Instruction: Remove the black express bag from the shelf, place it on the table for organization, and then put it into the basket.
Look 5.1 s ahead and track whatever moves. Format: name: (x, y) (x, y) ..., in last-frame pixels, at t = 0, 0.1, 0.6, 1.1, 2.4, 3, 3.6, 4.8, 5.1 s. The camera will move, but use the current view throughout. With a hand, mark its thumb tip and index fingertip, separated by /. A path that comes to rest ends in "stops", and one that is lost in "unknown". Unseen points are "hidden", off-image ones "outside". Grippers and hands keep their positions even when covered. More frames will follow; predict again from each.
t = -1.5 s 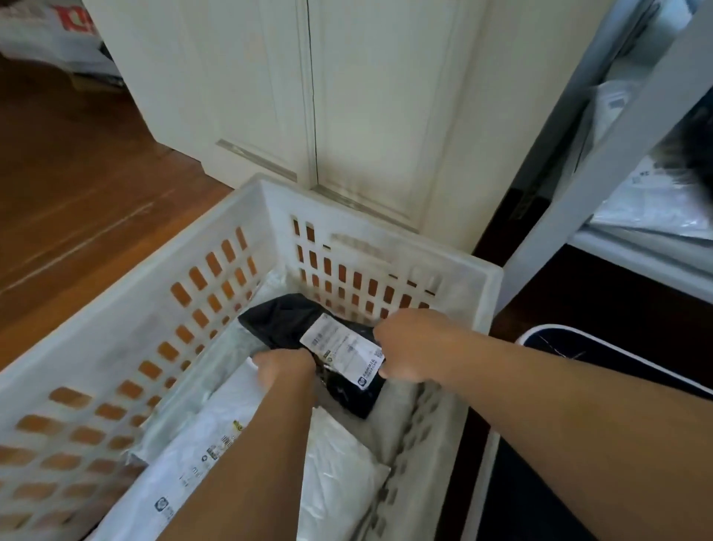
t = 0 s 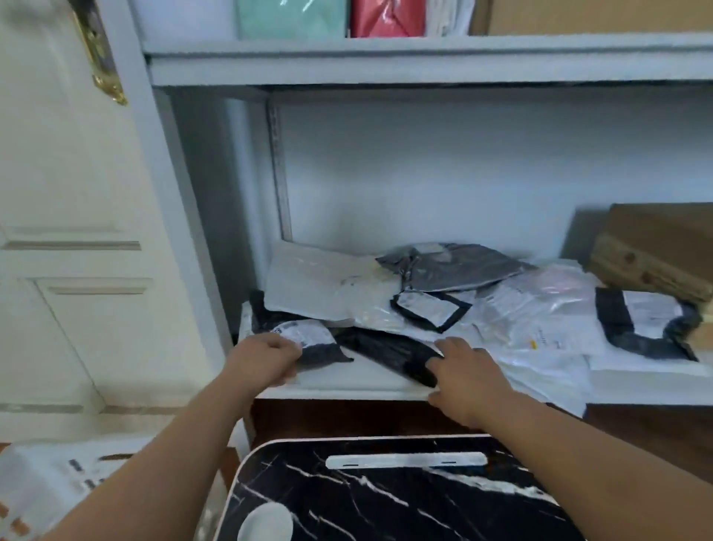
small flat black express bag: (429, 309) (429, 309) (429, 309) (426, 332) outside outside outside (235, 517) outside
left hand: (300, 346)/(300, 353) (344, 337)/(342, 337) (429, 319)/(429, 320) (411, 346)/(397, 355) outside outside outside (234, 503)/(232, 506) outside
right hand: (423, 387)/(422, 358) (450, 373)/(449, 347) (481, 340)/(468, 330) (454, 399)/(437, 373) outside outside outside/(447, 539) (263, 518)/(267, 516) (128, 539)/(139, 517)

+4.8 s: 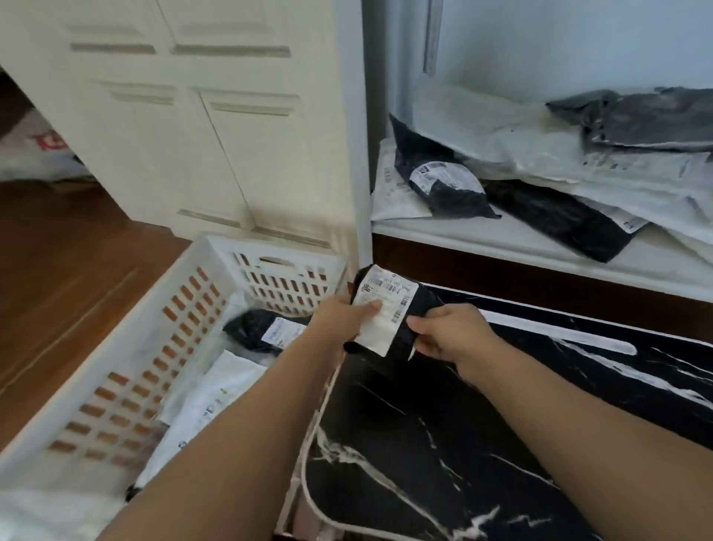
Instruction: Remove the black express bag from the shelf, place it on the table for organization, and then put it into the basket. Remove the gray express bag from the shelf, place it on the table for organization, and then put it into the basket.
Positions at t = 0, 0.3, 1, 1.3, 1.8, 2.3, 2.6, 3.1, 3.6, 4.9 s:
small flat black express bag: (389, 315) (241, 317) (300, 345) (300, 347) (287, 345) hidden hidden hidden hidden hidden
gray express bag: (652, 118) (652, 118) (652, 118) (652, 118) (652, 118) (652, 118) (652, 118) (659, 125) (667, 108) (523, 355)
left hand: (380, 308)/(376, 311) (238, 318)/(242, 316) (291, 355)/(289, 327) (303, 378)/(317, 352) (294, 301)/(299, 285) (450, 231)/(444, 222) (601, 218)/(593, 204) (608, 157)/(593, 158) (607, 109)/(581, 134) (495, 436)/(488, 419)
right hand: (407, 325)/(413, 324) (297, 310)/(301, 299) (294, 318)/(304, 325) (293, 318)/(301, 325) (301, 320)/(307, 302) (560, 276)/(563, 260) outside (701, 169)/(679, 165) outside/(710, 90) outside/(651, 523)

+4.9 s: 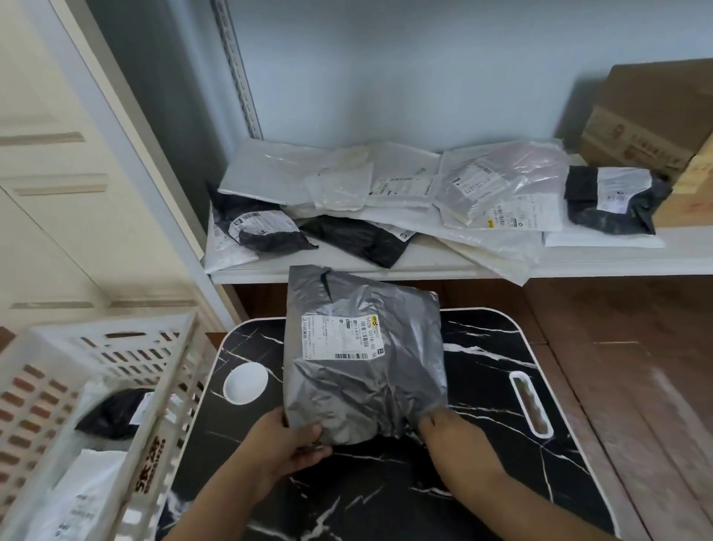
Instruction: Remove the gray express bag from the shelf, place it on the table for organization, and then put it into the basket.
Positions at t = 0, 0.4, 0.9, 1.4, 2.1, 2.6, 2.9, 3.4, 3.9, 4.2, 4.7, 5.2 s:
gray express bag: (363, 357) (371, 415) (370, 402) (369, 402) (372, 399) (371, 397) (372, 403) (380, 411) (380, 407) (377, 403) (378, 409) (366, 397)
left hand: (317, 436)/(315, 423) (309, 476)/(296, 429) (372, 414)/(337, 361) (378, 428)/(350, 374) (358, 377)/(348, 346) (356, 377)/(346, 354) (378, 447)/(375, 405) (389, 476)/(377, 424) (378, 407)/(365, 353) (376, 417)/(361, 361) (367, 405)/(346, 369) (354, 420)/(332, 395)
right hand: (456, 497)/(438, 460) (474, 462)/(462, 454) (363, 438)/(371, 365) (365, 437)/(378, 370) (358, 377)/(363, 338) (360, 373)/(362, 330) (380, 463)/(385, 399) (382, 478)/(388, 418) (381, 435)/(389, 363) (375, 438)/(386, 375) (421, 393)/(457, 373) (381, 435)/(391, 391)

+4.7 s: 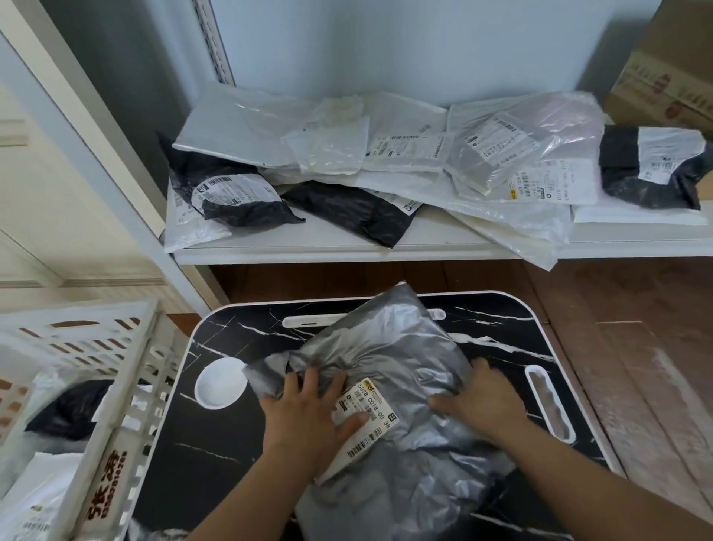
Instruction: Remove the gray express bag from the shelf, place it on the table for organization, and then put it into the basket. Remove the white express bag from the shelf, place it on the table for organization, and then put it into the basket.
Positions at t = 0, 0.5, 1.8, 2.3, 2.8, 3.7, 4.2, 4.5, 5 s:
gray express bag: (381, 418) (365, 404) (113, 445) outside outside (5, 521) stops
left hand: (366, 411)/(340, 365) (351, 428)/(324, 395) (66, 392)/(67, 386) outside outside (43, 373)/(34, 351) (282, 207)/(283, 192) (310, 202)/(308, 204) (280, 172)/(275, 133)
right hand: (427, 394)/(467, 369) (383, 443)/(392, 389) (261, 357)/(275, 362) outside/(29, 347) (49, 455)/(69, 412) (105, 395)/(119, 353) (377, 274)/(383, 245) (423, 310)/(419, 291) (382, 330)/(400, 316)

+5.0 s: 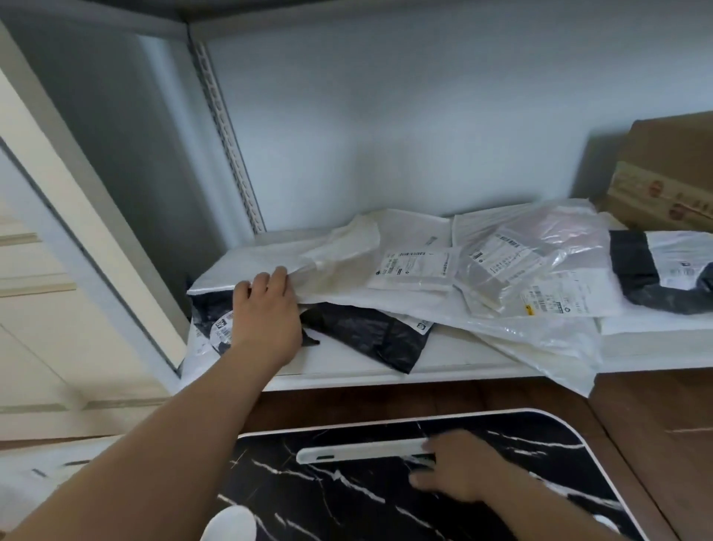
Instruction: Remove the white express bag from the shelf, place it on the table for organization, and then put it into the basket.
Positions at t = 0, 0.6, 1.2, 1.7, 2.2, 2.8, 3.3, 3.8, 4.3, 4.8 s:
large white express bag: (284, 263) (361, 476) (373, 536) outside outside outside outside outside outside outside
left hand: (293, 307)/(288, 270) outside outside outside outside outside/(326, 484) outside/(326, 484) outside outside outside
right hand: (405, 474)/(424, 448) outside outside outside outside outside/(410, 474) outside/(374, 482) outside outside/(500, 519) outside

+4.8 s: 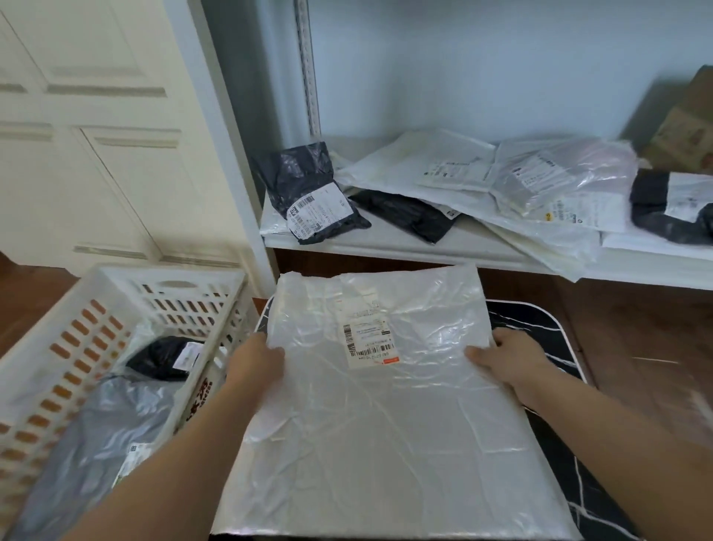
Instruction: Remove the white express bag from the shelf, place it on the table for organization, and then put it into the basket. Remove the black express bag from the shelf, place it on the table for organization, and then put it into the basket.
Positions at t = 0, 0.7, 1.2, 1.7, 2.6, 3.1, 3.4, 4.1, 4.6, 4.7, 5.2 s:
large white express bag: (384, 402) (28, 333) (133, 368) (150, 382) (171, 336) stops
black express bag with large label: (309, 194) (309, 194) (309, 194) (309, 194) (309, 194) (313, 195) (357, 223) (419, 390) (412, 398) stops
left hand: (274, 345)/(268, 340) outside (108, 369)/(79, 339) (187, 380)/(166, 349) (178, 282)/(166, 270) (324, 223)/(321, 228) (338, 243)/(345, 239) (378, 343)/(357, 319) (397, 392)/(382, 364) (397, 392)/(382, 368) (370, 387)/(370, 400)
right hand: (463, 348)/(471, 348) (176, 298)/(201, 291) (192, 368)/(205, 360) (212, 386)/(225, 378) (275, 289)/(276, 273) (398, 286)/(399, 273) (427, 254)/(436, 254) (482, 356)/(496, 351) (405, 399)/(424, 373) (406, 400)/(426, 377) (428, 368)/(453, 351)

